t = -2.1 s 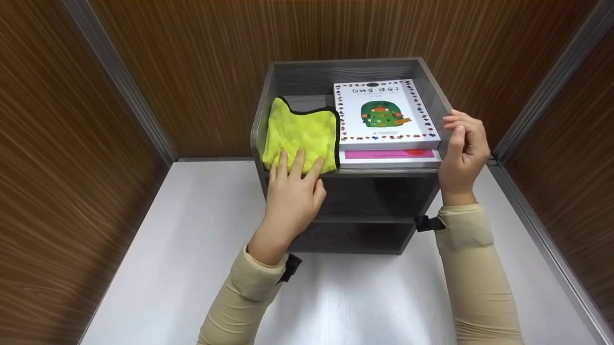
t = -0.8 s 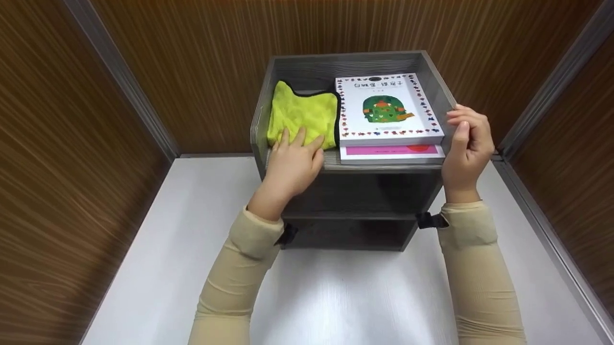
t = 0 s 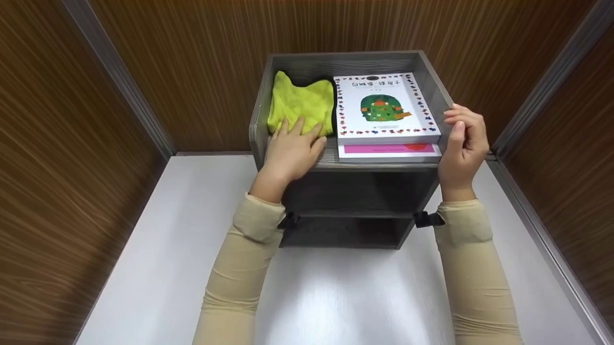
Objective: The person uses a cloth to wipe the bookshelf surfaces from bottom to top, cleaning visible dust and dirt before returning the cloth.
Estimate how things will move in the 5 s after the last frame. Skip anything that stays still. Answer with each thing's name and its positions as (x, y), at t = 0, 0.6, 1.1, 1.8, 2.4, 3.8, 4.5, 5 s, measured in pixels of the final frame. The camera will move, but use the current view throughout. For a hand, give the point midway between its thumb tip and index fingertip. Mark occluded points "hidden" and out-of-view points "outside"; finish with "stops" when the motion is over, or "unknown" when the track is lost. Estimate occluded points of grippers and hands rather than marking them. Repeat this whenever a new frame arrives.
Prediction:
yellow-green cloth with black trim: (301, 105) (301, 128) (300, 134) (301, 107) (302, 100) (301, 124) (301, 99) (302, 99)
left hand: (330, 128) (328, 159) (328, 167) (329, 130) (328, 120) (327, 151) (329, 120) (330, 120)

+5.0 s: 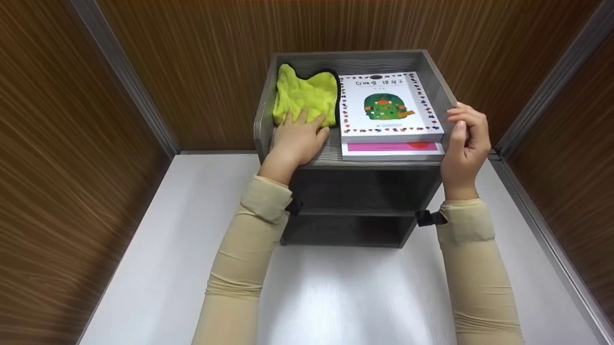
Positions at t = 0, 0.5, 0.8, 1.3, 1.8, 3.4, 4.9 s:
yellow-green cloth with black trim: (306, 98) (304, 102) (305, 109) (303, 117) (303, 129) (306, 97) (273, 105)
left hand: (333, 119) (331, 124) (330, 131) (329, 144) (328, 160) (331, 119) (281, 122)

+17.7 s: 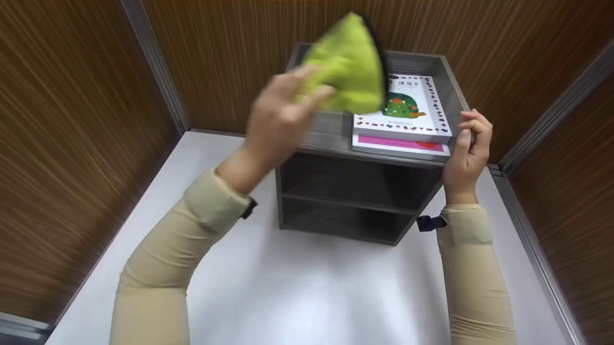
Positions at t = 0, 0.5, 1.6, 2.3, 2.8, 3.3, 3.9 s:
yellow-green cloth with black trim: hidden (282, 112) (280, 225) (274, 158) (273, 146) (278, 226) (273, 198)

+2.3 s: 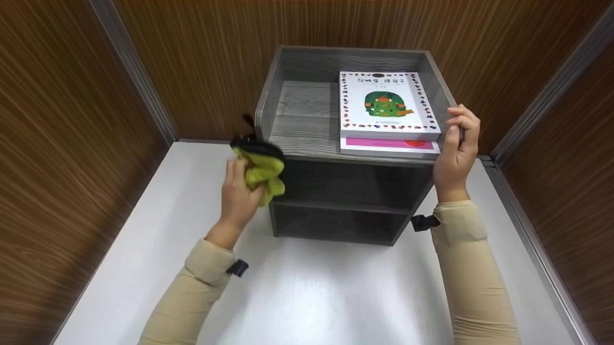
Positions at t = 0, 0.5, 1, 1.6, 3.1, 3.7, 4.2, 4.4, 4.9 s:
yellow-green cloth with black trim: (261, 167) (259, 154) (272, 234) (264, 207) (292, 163) (366, 171) (403, 166) (371, 165) (292, 168)
left hand: (263, 170) (265, 155) (271, 220) (270, 206) (311, 174) (380, 185) (422, 181) (389, 179) (319, 186)

